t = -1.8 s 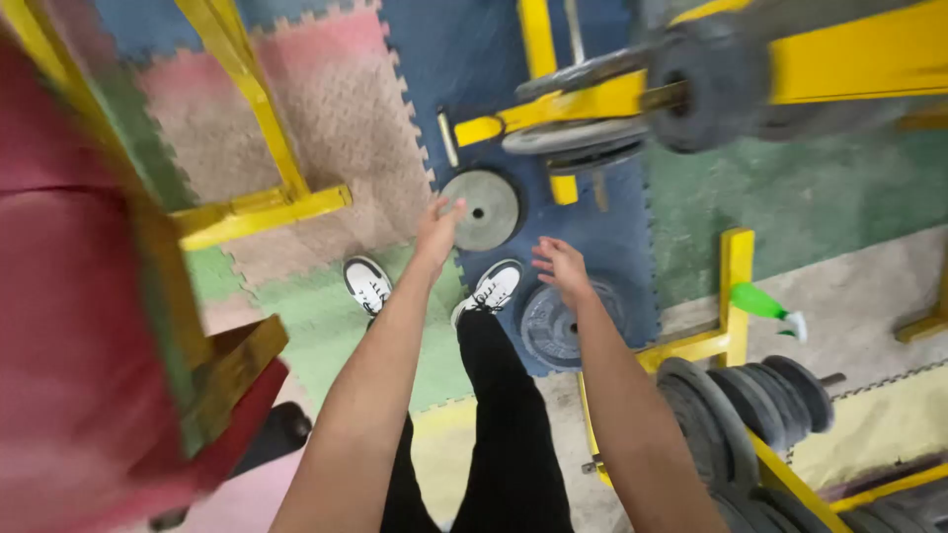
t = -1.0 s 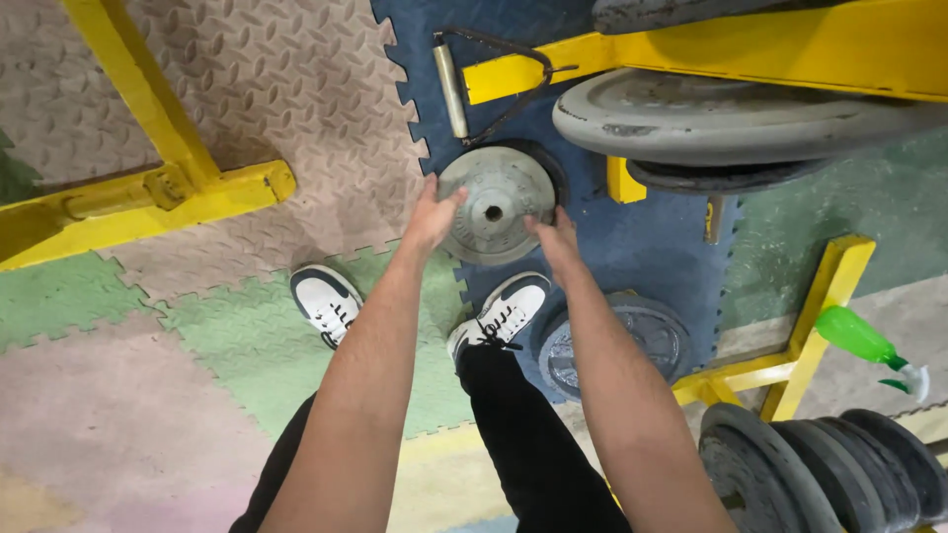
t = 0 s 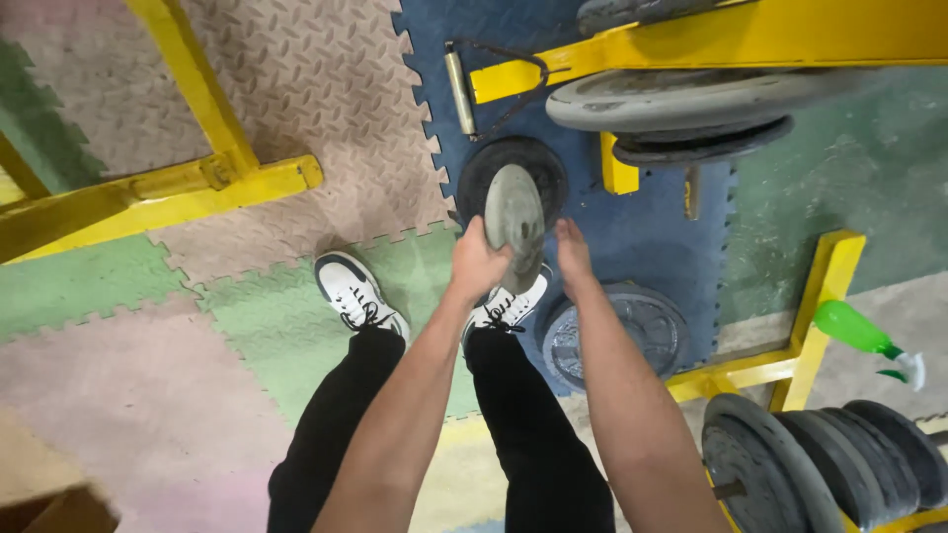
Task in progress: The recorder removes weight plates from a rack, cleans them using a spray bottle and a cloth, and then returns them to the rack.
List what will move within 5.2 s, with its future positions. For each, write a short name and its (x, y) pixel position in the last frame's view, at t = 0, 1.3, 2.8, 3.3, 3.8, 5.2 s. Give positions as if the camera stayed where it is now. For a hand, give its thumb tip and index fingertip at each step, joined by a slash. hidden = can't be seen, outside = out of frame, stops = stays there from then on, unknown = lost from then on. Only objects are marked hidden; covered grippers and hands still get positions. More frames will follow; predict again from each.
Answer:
grey weight plate: (515, 230) outside hidden hidden hidden hidden
left hand: (507, 246)/(490, 232) outside unknown

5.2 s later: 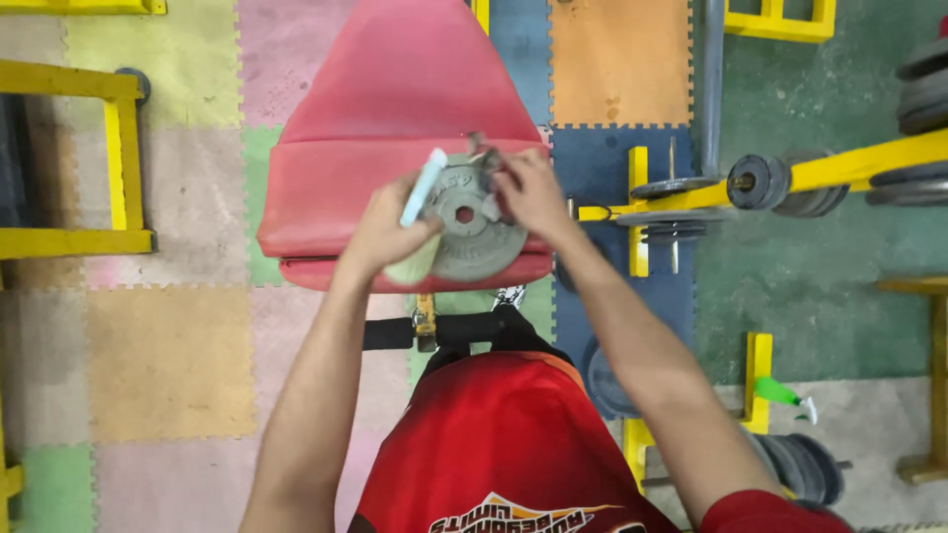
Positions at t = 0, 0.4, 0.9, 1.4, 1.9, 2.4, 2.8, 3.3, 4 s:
pale yellow spray bottle with light blue nozzle: (415, 237) (459, 131) (454, 100) (449, 110) (434, 102) stops
dark red cloth with grey edging: (490, 175) (486, 181) (493, 186) (491, 188) (464, 174) (442, 200) (446, 224) (439, 219) (456, 205)
left hand: (435, 221)/(431, 170) (470, 132)/(459, 70) (462, 108)/(433, 63) (455, 130)/(416, 78) (445, 265)/(413, 194) (451, 273)/(394, 194) (448, 269)/(398, 192) (454, 276)/(402, 198) (452, 276)/(397, 194)
right hand: (499, 176)/(499, 162) (483, 210)/(475, 191) (493, 226)/(477, 198) (497, 226)/(481, 199) (451, 198)/(454, 173) (442, 228)/(427, 211) (446, 252)/(438, 238) (430, 222)/(425, 206) (447, 233)/(442, 210)

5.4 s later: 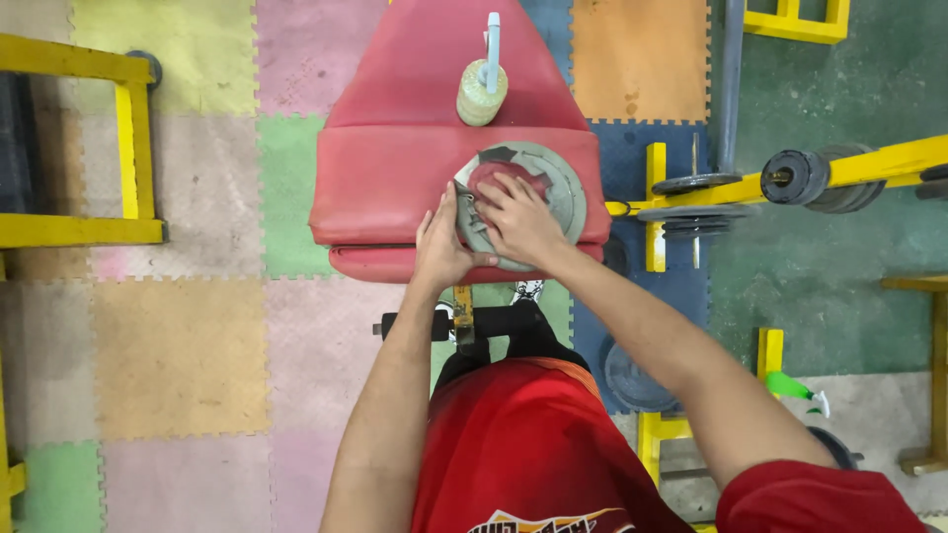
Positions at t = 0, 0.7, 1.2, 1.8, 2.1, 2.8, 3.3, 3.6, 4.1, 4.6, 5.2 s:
dark red cloth with grey edging: (502, 184) (500, 172) (497, 179) (541, 180) (542, 171) (560, 215) (559, 182) (573, 225) (494, 179) (484, 176) (498, 257)
left hand: (498, 267)/(444, 183) (500, 267)/(446, 184) (498, 269)/(445, 185) (495, 268)/(441, 186) (494, 270)/(442, 187) (488, 270)/(435, 187) (491, 271)/(440, 187) (490, 267)/(441, 186) (453, 213)/(425, 184) (414, 203)/(420, 184) (400, 201)/(409, 186)
right hand: (488, 224)/(480, 208) (490, 197)/(487, 183) (483, 199)/(482, 184) (523, 191)/(530, 170) (525, 190)/(531, 170) (538, 230)/(549, 206) (555, 202)/(551, 181) (555, 244)/(570, 215) (468, 195)/(465, 182) (460, 187)/(466, 173) (477, 286)/(466, 250)

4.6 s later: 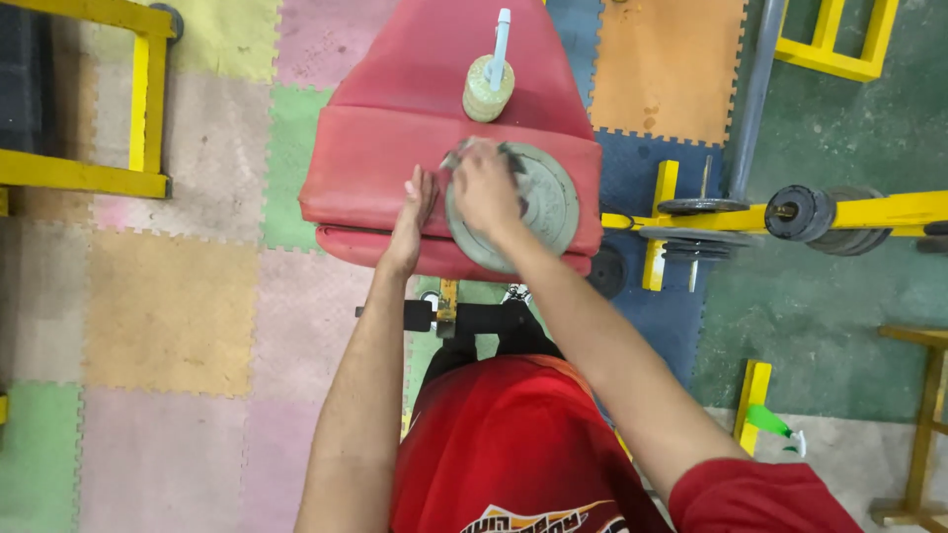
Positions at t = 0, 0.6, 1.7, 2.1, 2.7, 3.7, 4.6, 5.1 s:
grey weight plate: (511, 206) (511, 206) (511, 206) (511, 206) (511, 206) (511, 206) (535, 183) (494, 202)
dark red cloth with grey edging: (481, 167) (486, 250) (542, 184) (566, 222) (565, 230) (596, 235) (576, 192) (546, 199)
left hand: (408, 187)/(418, 169) (394, 183)/(407, 170) (508, 254)/(449, 173) (506, 243)/(450, 178) (502, 242)/(451, 181) (513, 255)/(536, 218) (524, 196)/(528, 168) (464, 213)/(464, 211)
right hand: (457, 176)/(464, 163) (462, 276)/(454, 239) (509, 201)/(517, 158) (537, 250)/(538, 215) (551, 258)/(546, 220) (598, 233)/(600, 216) (584, 208)/(580, 171) (537, 230)/(529, 190)

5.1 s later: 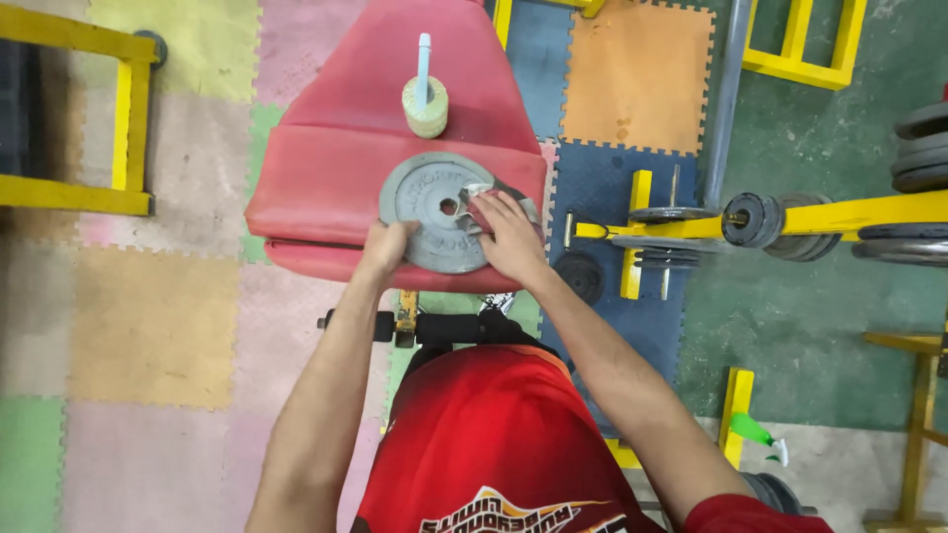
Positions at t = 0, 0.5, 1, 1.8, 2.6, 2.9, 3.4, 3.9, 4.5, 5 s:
dark red cloth with grey edging: (493, 207) (447, 168) (413, 187) (426, 182) (445, 188) (430, 190) (447, 187) (471, 190) (462, 198) (404, 161)
left hand: (415, 222)/(419, 219) (398, 239)/(358, 192) (413, 248)/(377, 184) (413, 246)/(378, 182) (413, 248)/(377, 182) (412, 247)/(376, 181) (414, 248)/(377, 182) (414, 248)/(379, 182) (430, 266)/(382, 169) (428, 269)/(379, 168)
right hand: (485, 238)/(476, 199) (433, 197)/(438, 162) (411, 221)/(400, 194) (410, 205)/(397, 186) (416, 196)/(420, 184) (415, 227)/(404, 208) (430, 200)/(427, 180) (466, 211)/(461, 196) (451, 228)/(449, 197) (400, 186)/(386, 154)

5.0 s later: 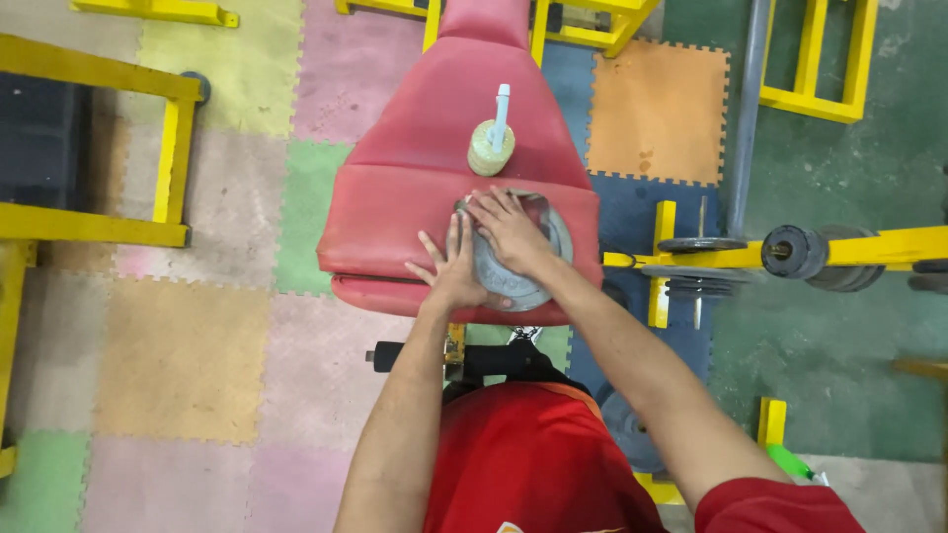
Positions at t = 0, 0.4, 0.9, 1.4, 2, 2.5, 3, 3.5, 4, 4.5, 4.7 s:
grey weight plate: (511, 249) (511, 249) (511, 249) (511, 249) (511, 249) (527, 264) (525, 267) (603, 298) (811, 345) outside outside
dark red cloth with grey edging: (496, 210) (570, 240) (539, 198) (485, 195) (552, 244) (534, 173) (559, 181) stops
left hand: (511, 312)/(461, 214) (510, 317)/(462, 218) (509, 295)/(453, 211) (437, 206)/(415, 188) (499, 240)/(464, 207) (485, 283)/(427, 283) (480, 286)/(441, 286) (536, 278)/(499, 264) (676, 277)/(669, 269) (885, 359)/(863, 331) (942, 371)/(929, 343)
right hand: (480, 231)/(469, 202) (561, 260)/(552, 237) (514, 203)/(506, 181) (470, 213)/(460, 191) (547, 274)/(529, 249) (542, 207)/(540, 182) (538, 220)/(544, 207) (619, 272)/(633, 259) (804, 351)/(824, 345) outside outside

